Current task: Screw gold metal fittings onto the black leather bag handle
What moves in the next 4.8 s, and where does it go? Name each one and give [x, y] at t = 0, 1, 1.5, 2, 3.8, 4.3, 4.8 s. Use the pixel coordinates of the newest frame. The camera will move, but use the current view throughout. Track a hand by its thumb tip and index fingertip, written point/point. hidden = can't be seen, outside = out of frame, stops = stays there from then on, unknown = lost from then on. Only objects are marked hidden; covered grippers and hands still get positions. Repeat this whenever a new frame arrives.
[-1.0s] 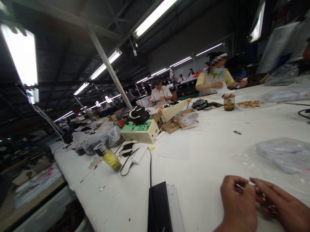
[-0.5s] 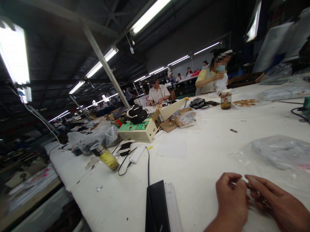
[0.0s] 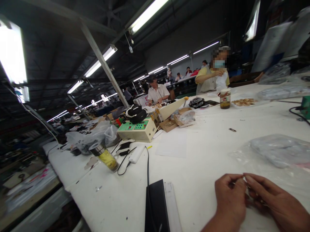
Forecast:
handful of gold metal fittings: [249, 193] [255, 194] [255, 194] [256, 193] stops
left hand: [246, 181]/[246, 179] [253, 185]/[241, 173] [251, 185]/[243, 174] [253, 186]/[243, 175] [253, 186]/[245, 177] [254, 188]/[245, 176] [254, 189]/[246, 177]

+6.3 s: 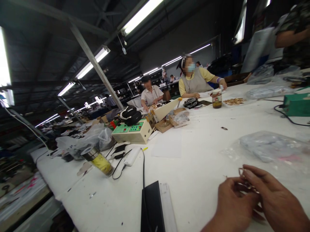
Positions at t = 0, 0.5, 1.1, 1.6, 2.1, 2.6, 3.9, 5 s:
handful of gold metal fittings: [246, 185] [242, 175] [239, 168] [232, 176] [235, 173] [231, 174] [234, 175] [226, 174]
left hand: [268, 200]/[260, 187] [264, 187]/[258, 176] [244, 172]/[242, 169] [232, 167]/[233, 168] [228, 166]/[233, 166] [226, 167]/[230, 166] [226, 166]/[230, 165] [229, 173]/[220, 165]
right hand: [249, 178]/[245, 171] [243, 164]/[239, 162] [241, 169]/[235, 163] [236, 170]/[230, 167] [233, 175]/[227, 167] [232, 180]/[224, 167] [231, 180]/[228, 169] [228, 181]/[222, 170]

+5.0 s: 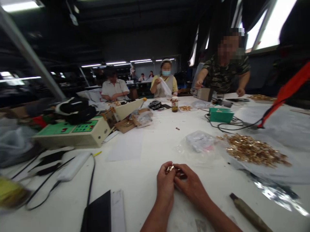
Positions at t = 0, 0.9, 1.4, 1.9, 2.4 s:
left hand: [177, 170]/[171, 163] [157, 162]/[156, 159] [162, 160]/[160, 158] unknown
right hand: [175, 177]/[172, 168] [187, 164]/[186, 158] [179, 176]/[175, 173] [175, 171]/[175, 168] [174, 179]/[171, 165]

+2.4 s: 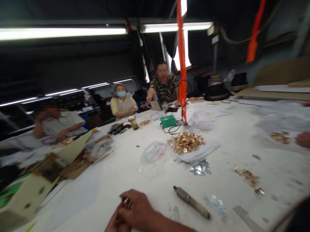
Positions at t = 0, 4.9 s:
handful of gold metal fittings: [126, 204] [177, 174]
right hand: [121, 213]/[119, 198] [165, 106]/[164, 109]

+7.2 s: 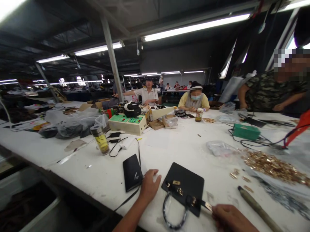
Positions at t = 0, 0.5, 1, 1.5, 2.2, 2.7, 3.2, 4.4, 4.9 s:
black leather bag panel with handle: [183, 188] [182, 178] [185, 175] [186, 176] [186, 175] stops
gold strap-end fitting: [209, 207] [207, 200] [210, 200] [210, 200] [205, 201] [205, 200] [208, 201] [208, 207] [210, 207]
left hand: [159, 175]/[158, 172] [201, 211]/[202, 196] [195, 199]/[201, 197] [201, 203]/[201, 201] [204, 205]/[205, 203] [206, 208]/[205, 205] [206, 207]/[205, 205] [207, 207]/[205, 204] [206, 204]/[207, 203]
right hand: [210, 204]/[214, 221] [209, 201]/[211, 214] [211, 206]/[211, 197] [210, 203]/[207, 198] [212, 204]/[210, 203] [212, 204]/[211, 203] [215, 203]/[210, 196] [214, 213]/[211, 214] [214, 212]/[211, 205]

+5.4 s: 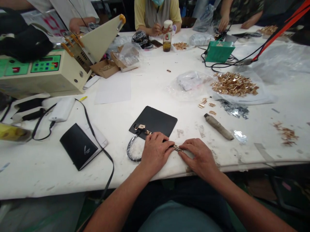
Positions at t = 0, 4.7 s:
right hand: [182, 150]/[180, 148] [110, 83]/[112, 81]

